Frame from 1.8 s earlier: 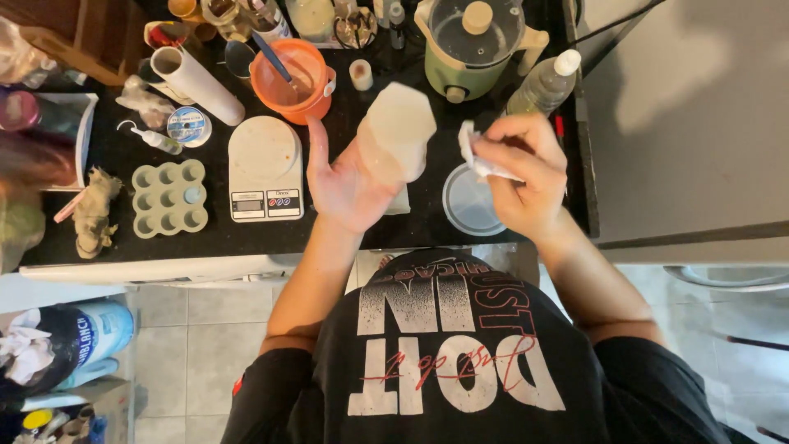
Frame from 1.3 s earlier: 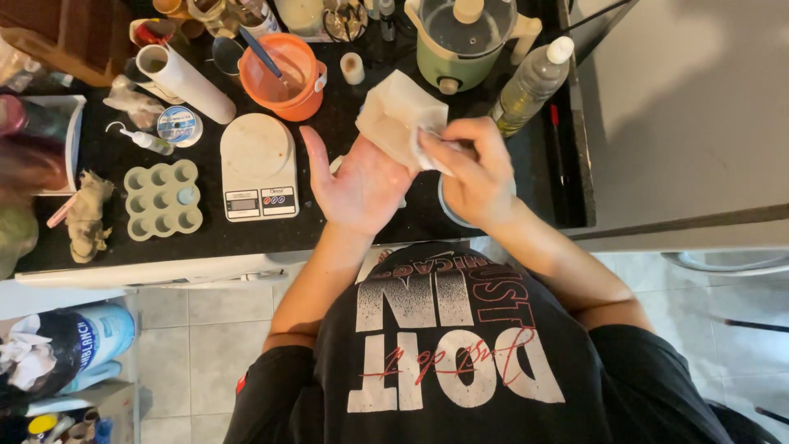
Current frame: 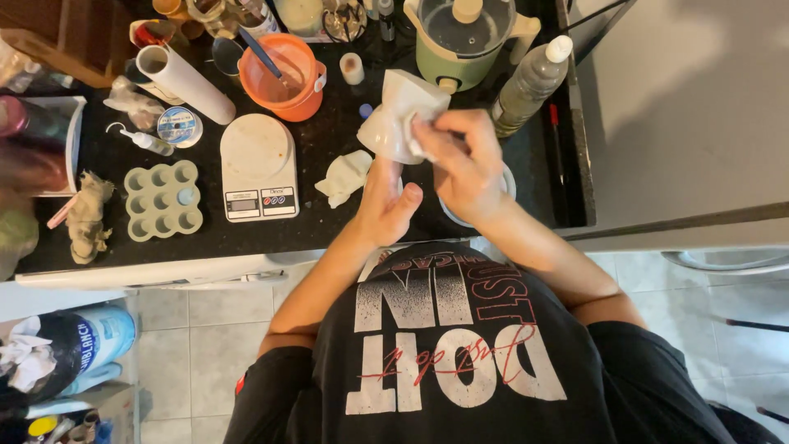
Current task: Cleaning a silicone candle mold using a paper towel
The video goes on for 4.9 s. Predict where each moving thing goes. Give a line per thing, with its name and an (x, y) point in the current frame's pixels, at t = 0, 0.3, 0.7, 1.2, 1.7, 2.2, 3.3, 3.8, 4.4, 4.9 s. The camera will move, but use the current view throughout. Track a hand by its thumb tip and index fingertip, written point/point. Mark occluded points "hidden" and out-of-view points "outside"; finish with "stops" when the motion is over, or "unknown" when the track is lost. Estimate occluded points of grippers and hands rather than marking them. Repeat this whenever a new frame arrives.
translucent white silicone mold: (401, 116) (388, 120) (391, 118) (398, 118) (400, 118) (389, 118) (395, 119) (406, 136) (400, 142) (379, 163)
crumpled white paper towel: (419, 137) (432, 168) (437, 132) (425, 155) (425, 142) (416, 182) (429, 153) (458, 164) (465, 138) (482, 156)
left hand: (418, 186)/(403, 117) (365, 187)/(381, 112) (361, 185)/(384, 113) (360, 184)/(393, 113) (327, 180)/(388, 110) (290, 163)/(372, 99) (311, 186)/(377, 114) (289, 172)/(382, 112) (286, 152)/(376, 112) (269, 153)/(357, 116)
right hand: (427, 135)/(415, 121) (447, 158)/(423, 150) (458, 137)/(434, 128) (446, 150)/(418, 144) (440, 137)/(414, 128) (440, 178)/(412, 182) (451, 154)/(420, 145) (467, 158)/(442, 156) (469, 142)/(464, 127) (485, 160)/(479, 152)

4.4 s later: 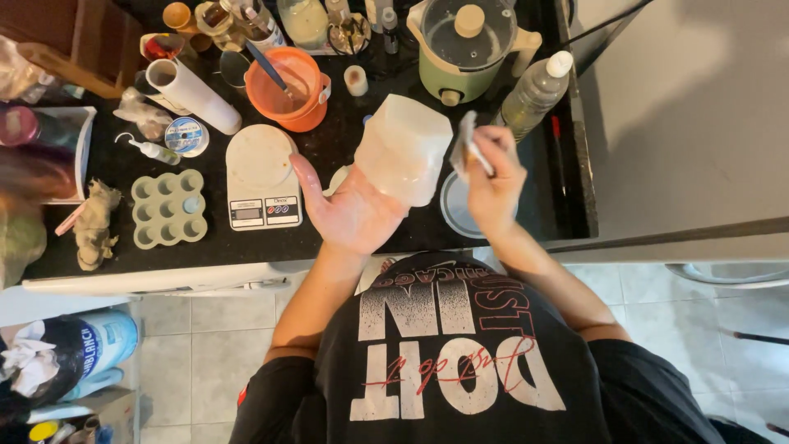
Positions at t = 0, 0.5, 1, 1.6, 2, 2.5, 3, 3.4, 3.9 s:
translucent white silicone mold: (403, 149) (382, 170) (392, 179) (397, 170) (360, 147) (372, 141) (402, 130) (408, 128) (404, 133)
crumpled white paper towel: (469, 146) (485, 164) (446, 178) (417, 217) (527, 152) (502, 174) (424, 188) (419, 191) (435, 181)
left hand: (291, 158)/(380, 120) (274, 160)/(361, 124) (281, 156)/(366, 131) (293, 136)/(371, 122) (295, 115)/(330, 112) (300, 114)/(350, 103) (298, 138)/(384, 104) (308, 143)/(391, 111) (299, 131)/(386, 105)
right hand: (473, 149)/(468, 135) (488, 168)/(482, 161) (447, 177)/(434, 181) (429, 204)/(415, 215) (525, 155)/(526, 140) (499, 175)/(500, 165) (433, 185)/(421, 188) (436, 193)/(417, 192) (449, 179)/(429, 183)

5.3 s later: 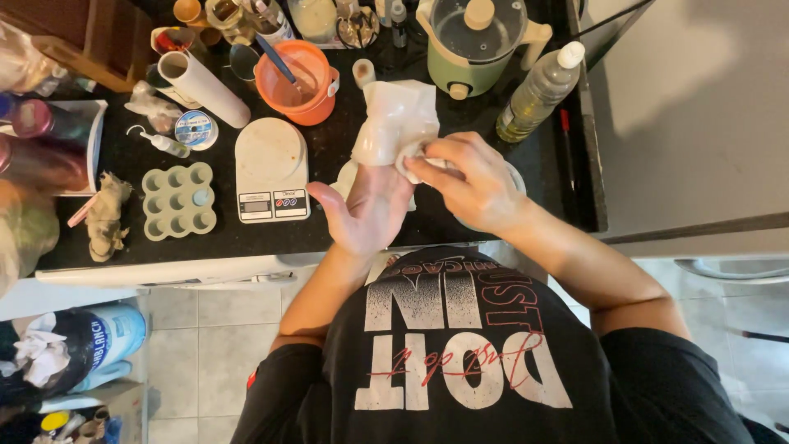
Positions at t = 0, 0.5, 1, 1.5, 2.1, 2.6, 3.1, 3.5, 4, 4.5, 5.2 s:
translucent white silicone mold: (397, 121) (412, 124) (411, 119) (405, 120) (408, 120) (404, 118) (411, 127) (416, 122) (412, 123) stops
crumpled white paper towel: (413, 162) (435, 169) (443, 179) (429, 177) (455, 161) (446, 168) (464, 158) (424, 166) (423, 176) (432, 174) (449, 164)
left hand: (307, 191)/(392, 103) (310, 183)/(406, 108) (332, 211)/(405, 117) (333, 210)/(407, 113) (311, 204)/(390, 110) (292, 173)/(386, 101) (300, 164)/(389, 111) (323, 178)/(426, 120) (335, 190)/(421, 121) (349, 204)/(415, 119) (331, 207)/(402, 119)
right hand: (427, 166)/(413, 164) (450, 177)/(433, 170) (455, 174)/(433, 171) (444, 166)/(419, 169) (470, 155)/(453, 154) (459, 166)/(440, 159) (470, 159)/(456, 149) (439, 169)/(419, 164) (447, 172)/(421, 172) (450, 171)/(427, 171) (467, 160)/(446, 159)

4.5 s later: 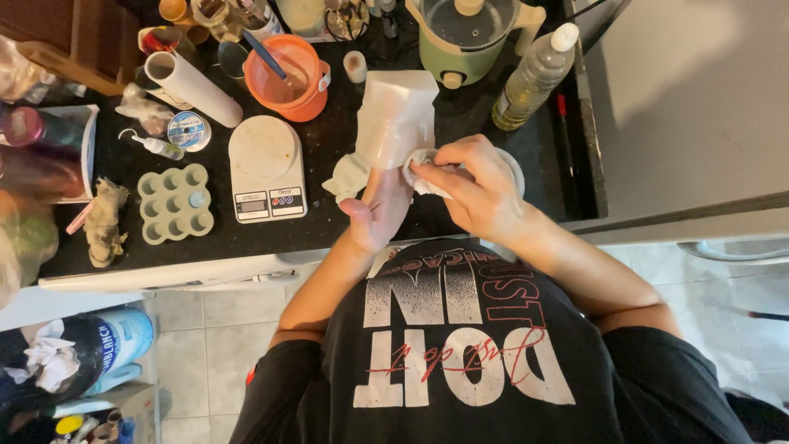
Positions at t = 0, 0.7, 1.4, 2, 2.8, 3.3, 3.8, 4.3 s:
translucent white silicone mold: (396, 117) (395, 119) (395, 121) (403, 123) (399, 125) (405, 131) (397, 129) (410, 126)
crumpled white paper towel: (423, 171) (441, 159) (443, 168) (433, 145) (443, 178) (482, 149) (465, 147) (426, 148)
left hand: (340, 206)/(403, 115) (322, 210)/(390, 116) (284, 182)/(374, 104) (332, 181)/(403, 118) (295, 162)/(378, 111) (296, 144)/(384, 115) (286, 155)/(377, 110) (325, 202)/(410, 114)
right hand: (441, 167)/(418, 168) (459, 155)/(438, 155) (461, 161)/(437, 163) (444, 142)/(428, 133) (458, 173)/(436, 177) (492, 148)/(475, 140) (477, 149)/(461, 139) (440, 153)/(419, 142)

